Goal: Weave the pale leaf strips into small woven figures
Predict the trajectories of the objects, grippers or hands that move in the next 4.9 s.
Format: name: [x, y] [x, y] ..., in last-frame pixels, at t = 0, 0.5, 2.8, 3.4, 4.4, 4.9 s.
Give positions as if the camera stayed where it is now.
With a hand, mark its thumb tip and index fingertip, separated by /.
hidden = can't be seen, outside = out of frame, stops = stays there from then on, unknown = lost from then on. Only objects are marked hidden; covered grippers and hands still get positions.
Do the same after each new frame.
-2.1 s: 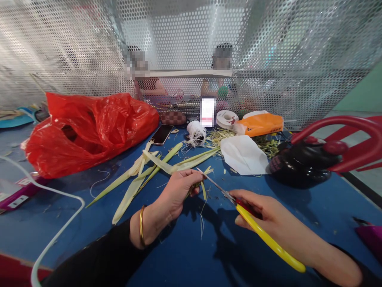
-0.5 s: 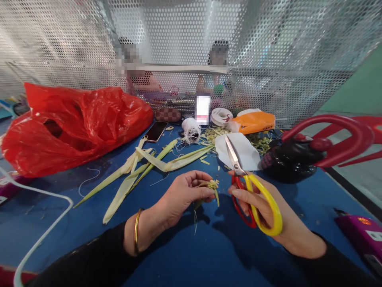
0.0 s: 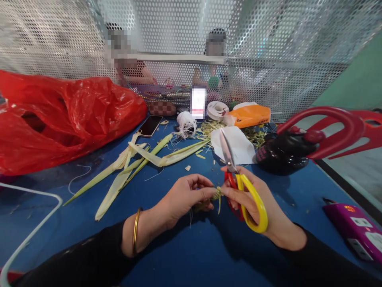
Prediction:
scissors with red and yellow handles: [236, 179] [239, 176] [221, 199] [224, 199] [224, 198] [230, 188]
small woven leaf figure: [215, 195] [214, 187] [179, 158] [182, 160] [183, 159] [189, 161]
left hand: [219, 190]/[212, 188] [219, 192]/[211, 194] [181, 153]/[178, 153] [184, 156]/[182, 154] [185, 155]/[182, 154] [189, 159]/[189, 160]
right hand: [221, 188]/[224, 171] [227, 180]/[230, 165] [232, 205]/[213, 193] [222, 199]/[211, 205] [221, 197]/[209, 201] [237, 186]/[216, 183]

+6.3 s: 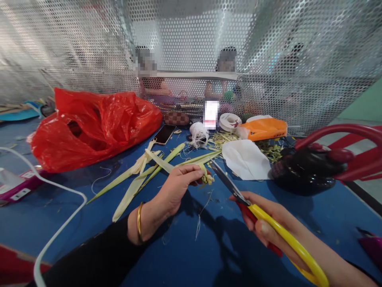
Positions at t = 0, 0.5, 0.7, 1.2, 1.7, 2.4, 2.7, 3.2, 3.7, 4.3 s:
scissors with red and yellow handles: [249, 207] [248, 214] [247, 214] [247, 214] [248, 212] [238, 196] [238, 192] stops
small woven leaf figure: [206, 177] [209, 186] [209, 186] [209, 185] [209, 185] [216, 181] [230, 200] [232, 214] [230, 215] [204, 202]
left hand: [206, 172]/[208, 176] [210, 181]/[210, 185] [209, 181]/[208, 185] [211, 179]/[209, 184] [211, 179]/[210, 184] [212, 183]/[211, 177] [226, 202]/[223, 195] [242, 216]/[233, 222] [246, 224]/[234, 225] [218, 180]/[216, 185]
right hand: [254, 220]/[235, 211] [240, 225]/[230, 214] [238, 227]/[230, 214] [238, 226]/[227, 208] [238, 223]/[227, 203] [247, 198]/[243, 188] [237, 196]/[235, 196] [236, 205]/[234, 210] [232, 206]/[236, 214] [279, 164]/[265, 169]

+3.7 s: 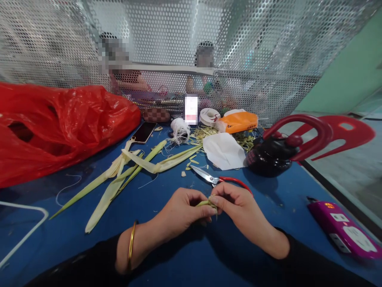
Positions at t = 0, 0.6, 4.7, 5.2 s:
small woven leaf figure: [208, 205] [185, 197] hidden hidden
left hand: [221, 211]/[213, 214] [197, 175]/[196, 179] unknown
right hand: [210, 197]/[214, 204] [248, 154]/[238, 159] [210, 201]/[205, 196] unknown

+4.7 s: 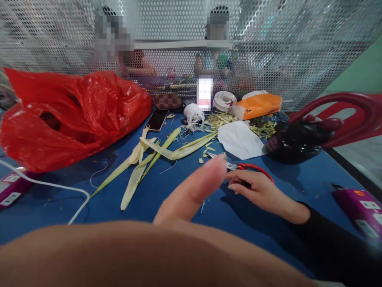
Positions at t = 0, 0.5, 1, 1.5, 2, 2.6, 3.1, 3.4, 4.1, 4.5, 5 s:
broad pale green corn husk: [195, 146] [195, 146] [195, 146] [194, 145] [185, 133] [208, 129] [252, 147] [265, 141] [235, 160] [221, 159] [210, 154]

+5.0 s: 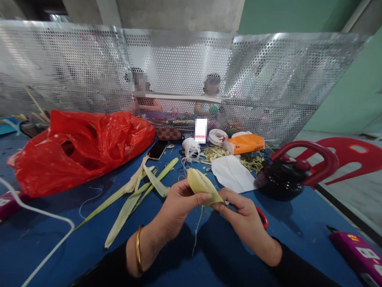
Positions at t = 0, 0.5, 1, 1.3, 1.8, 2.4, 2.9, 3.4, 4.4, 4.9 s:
scissors with red and yellow handles: [261, 217] [230, 206] [236, 199] [240, 203] [237, 213] [236, 212] [234, 213] [238, 216] [235, 217] [230, 202]
broad pale green corn husk: [204, 187] [178, 199] [183, 217] [179, 219] [183, 225] [183, 226] [182, 227] [182, 230] [182, 230] [197, 229]
left hand: [211, 193]/[209, 187] [179, 163]/[179, 161] [202, 187]/[201, 186] [202, 186]/[199, 187] [210, 199]/[207, 199] [207, 191]/[206, 194] [205, 195]/[205, 198] [209, 201]/[206, 203] [207, 197]/[205, 203] [206, 192]/[207, 192]
right hand: [211, 204]/[215, 212] [248, 219]/[242, 209] [239, 210]/[228, 188] [238, 222]/[227, 195] [234, 234]/[223, 207] [231, 224]/[222, 208] [237, 235]/[220, 213] [231, 229]/[223, 220] [227, 226]/[223, 219] [237, 204]/[235, 196]

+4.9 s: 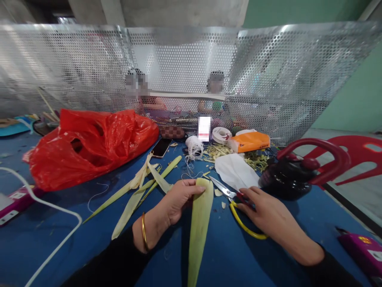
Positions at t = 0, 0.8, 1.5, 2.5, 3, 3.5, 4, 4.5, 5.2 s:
broad pale green corn husk: [200, 225] [211, 219] [209, 222] [208, 228] [212, 220] [210, 216] [211, 206] [209, 200] [201, 191]
narrow pale husk strip: hidden hidden hidden [218, 201] [220, 188] [215, 189] [225, 183] [219, 182] [224, 182]
left hand: [209, 189]/[210, 189] [209, 188]/[205, 190] [207, 188]/[205, 190] [212, 189]/[212, 195] [215, 192]/[214, 199] [209, 185]/[207, 191] [215, 191]/[214, 197] [209, 185]/[208, 192] [202, 179]/[199, 185]
right hand: [241, 201]/[239, 194] [216, 188]/[222, 192] [217, 190]/[217, 188] [217, 187]/[221, 194] [216, 190]/[217, 194] [213, 194]/[210, 195] [219, 187]/[222, 194] [214, 193]/[217, 198] [217, 191]/[219, 192]

